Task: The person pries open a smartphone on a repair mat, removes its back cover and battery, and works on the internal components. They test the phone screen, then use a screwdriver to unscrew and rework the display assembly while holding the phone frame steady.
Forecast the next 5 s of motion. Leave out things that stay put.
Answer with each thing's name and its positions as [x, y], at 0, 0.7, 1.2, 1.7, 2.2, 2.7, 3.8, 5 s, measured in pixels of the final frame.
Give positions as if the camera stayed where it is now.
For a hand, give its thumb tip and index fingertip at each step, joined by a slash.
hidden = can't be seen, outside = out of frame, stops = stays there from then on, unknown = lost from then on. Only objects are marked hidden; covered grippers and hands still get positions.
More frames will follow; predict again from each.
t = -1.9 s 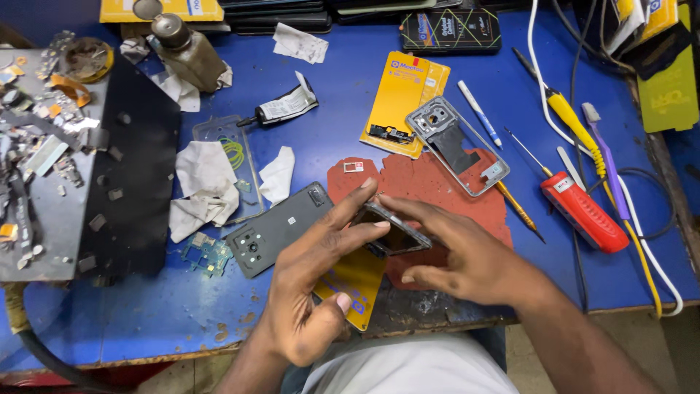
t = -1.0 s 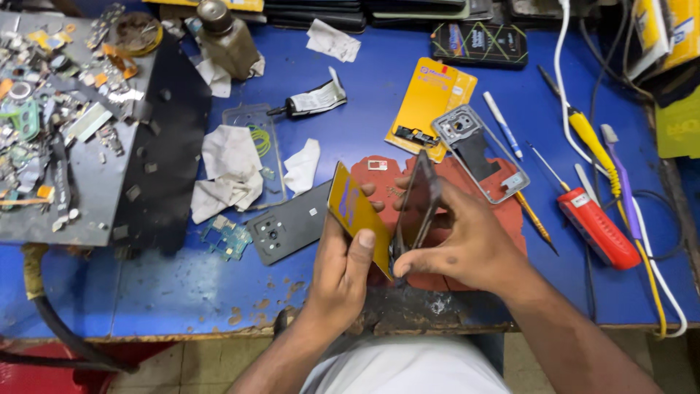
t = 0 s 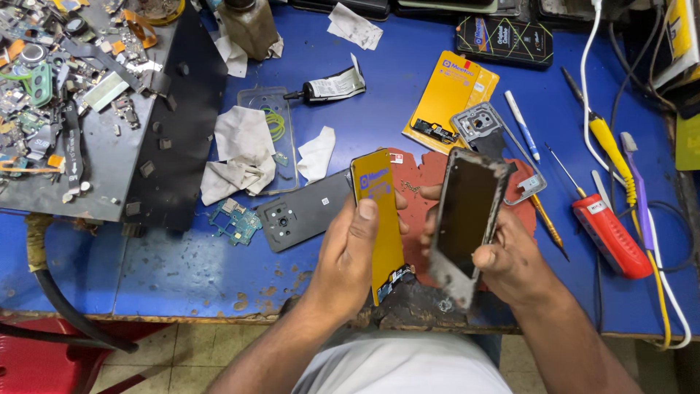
smartphone frame with black inner panel: [467, 224] [488, 215] [480, 237] [536, 243] [567, 263] [583, 279] [628, 293] [432, 273]
yellow-backed Meetoo display panel: [380, 224] [252, 161] [259, 138] [248, 149] stops
left hand: [361, 204]/[396, 202] [261, 162]/[240, 110] [245, 135]/[250, 93] [260, 191]/[275, 178] [421, 132]/[420, 117] [655, 121]/[663, 110] outside [362, 285]/[361, 220]
right hand: [482, 255]/[431, 193] [501, 217]/[472, 188] [494, 247]/[474, 217] [554, 249]/[532, 204] [596, 291]/[524, 214] [629, 314]/[545, 221] [669, 332]/[589, 241] [443, 313]/[438, 229]

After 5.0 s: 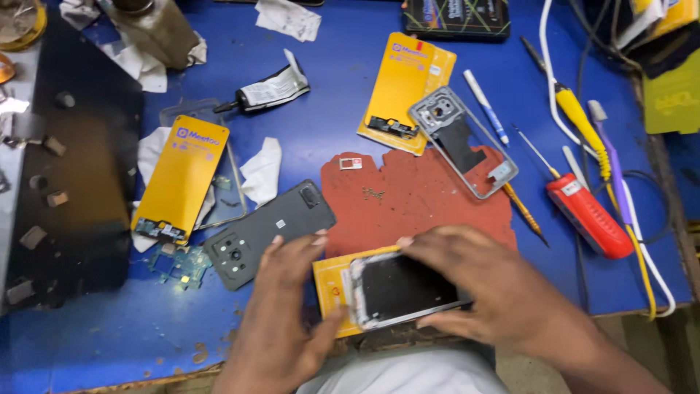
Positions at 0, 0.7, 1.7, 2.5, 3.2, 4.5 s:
smartphone frame with black inner panel: [407, 287] [394, 286] [404, 272] [386, 266] stops
red electric screwdriver tool: [590, 216] [590, 216] [579, 207] [507, 282] [526, 277] [430, 385]
yellow Meetoo Original Combo envelope: [355, 289] [396, 266] stops
small silver blade fragment: [571, 188] [571, 188] [571, 188] [494, 259] [516, 254] [418, 203]
left hand: [334, 310]/[321, 243] [375, 334]/[365, 250] [387, 320]/[383, 237] [438, 285]/[436, 246] [507, 254]/[499, 245] [314, 357]/[315, 361]
right hand: [424, 327]/[408, 239] [455, 262]/[468, 260] [560, 216]/[592, 175] [537, 275]/[472, 243] [553, 272]/[492, 231] outside/[406, 357]

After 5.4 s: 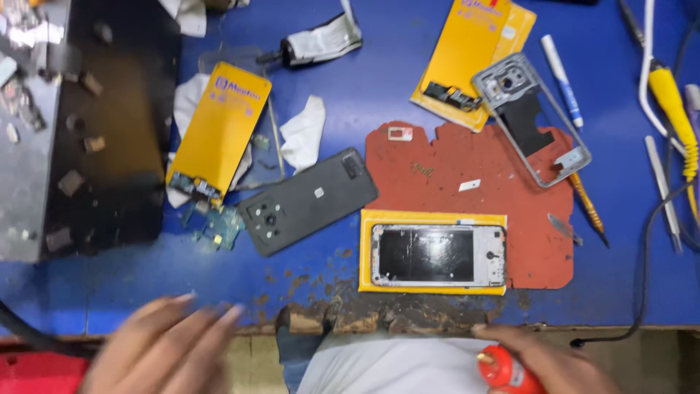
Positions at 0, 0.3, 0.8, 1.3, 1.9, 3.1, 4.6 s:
smartphone frame with black inner panel: [437, 255] [437, 255] [451, 256] [438, 230] [418, 286] [401, 288] [401, 281]
red electric screwdriver tool: [507, 372] [597, 320] [622, 277] [596, 282] [595, 259] [598, 261] [559, 262]
left hand: [201, 296]/[207, 274] [273, 277]/[261, 261] [391, 298]/[385, 222] [380, 154]/[413, 116] [471, 200]/[499, 228] [473, 221]/[477, 253] [464, 213]/[479, 246]
right hand: [493, 386]/[488, 332] [579, 336]/[585, 285] [609, 291]/[617, 235] [586, 289]/[593, 242] [581, 257]/[567, 226] [552, 276]/[536, 245] [510, 278]/[505, 252]

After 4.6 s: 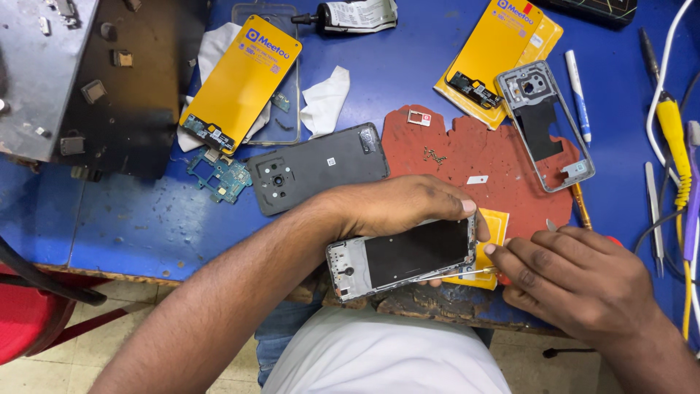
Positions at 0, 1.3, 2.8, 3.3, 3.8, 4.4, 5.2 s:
smartphone frame with black inner panel: [402, 256] [409, 252] [415, 245] [413, 242] [407, 197] [356, 167] [338, 178]
red electric screwdriver tool: [552, 265] [535, 265] [510, 275] [508, 281] [516, 287] [472, 287] [452, 290]
left hand: [470, 204]/[478, 240] [472, 202]/[482, 209] [474, 193]/[484, 208] [469, 184]/[479, 204] [433, 114]/[463, 139] [314, 69]/[371, 66] [270, 93]/[330, 77]
right hand: [502, 276]/[502, 250] [482, 287]/[477, 253] [466, 290]/[453, 260] [462, 298]/[452, 267] [469, 297]/[473, 263] [459, 293]/[467, 253] [443, 296]/[446, 258]

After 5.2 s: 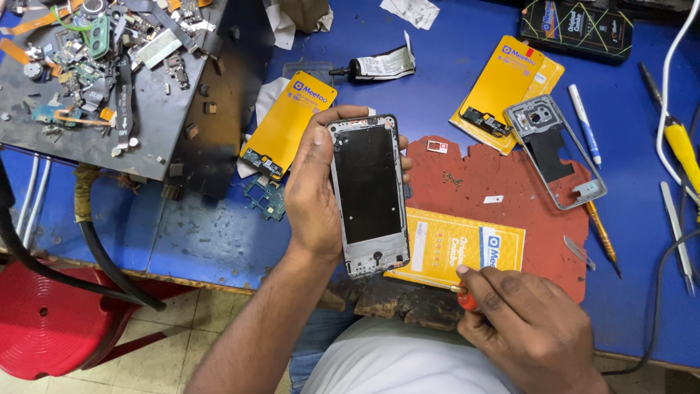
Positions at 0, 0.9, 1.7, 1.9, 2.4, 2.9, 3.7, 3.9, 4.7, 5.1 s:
smartphone frame with black inner panel: [369, 195] [371, 193] [362, 186] [360, 184] [342, 179] [331, 183] [335, 193] stops
red electric screwdriver tool: [475, 301] [463, 301] [459, 300] [459, 299] [460, 302] [460, 306] [453, 312] [452, 312] [458, 314] [464, 310]
left hand: [317, 129]/[362, 115] [318, 130]/[362, 115] [299, 131]/[340, 109] [293, 131]/[333, 108] [266, 151]/[291, 109] [239, 186]/[269, 124] [237, 201]/[266, 139] [238, 202]/[267, 142] [235, 213]/[261, 137] [229, 209]/[260, 138]
right hand: [467, 308]/[467, 270] [454, 308]/[456, 273] [450, 305]/[452, 270] [452, 304]/[452, 271] [459, 306]/[456, 270] [455, 317]/[456, 274] [447, 321]/[447, 278] [447, 323]/[448, 278] [455, 326]/[452, 282] [459, 324]/[458, 279]

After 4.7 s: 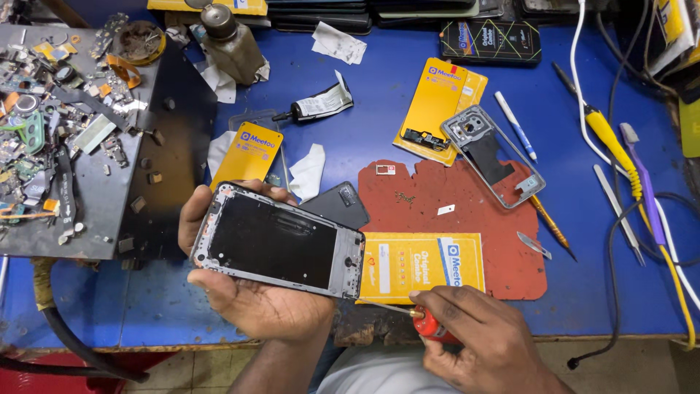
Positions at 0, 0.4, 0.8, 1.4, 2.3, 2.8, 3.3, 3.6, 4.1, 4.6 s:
smartphone frame with black inner panel: [278, 243] [278, 241] [278, 232] [295, 234] [283, 239] [286, 237] [288, 241] [288, 243] [288, 244] [293, 247]
red electric screwdriver tool: [434, 326] [439, 322] [454, 319] [434, 326] [440, 338] [425, 353] [437, 336] [435, 335] [433, 333] [426, 334]
left hand: [183, 280]/[204, 199] [175, 279]/[202, 201] [166, 253]/[207, 180] [192, 249]/[232, 182] [178, 268]/[210, 197] [169, 268]/[205, 192] [184, 274]/[214, 200] [185, 279]/[214, 205] [194, 281]/[216, 207] [197, 285]/[222, 210]
right hand: [435, 338]/[422, 296] [438, 336]/[427, 292] [450, 329]/[446, 284] [436, 340]/[425, 291] [442, 343]/[427, 300] [432, 355]/[412, 315] [435, 341]/[423, 299] [435, 341]/[421, 299] [431, 341]/[421, 297] [428, 344]/[415, 297]

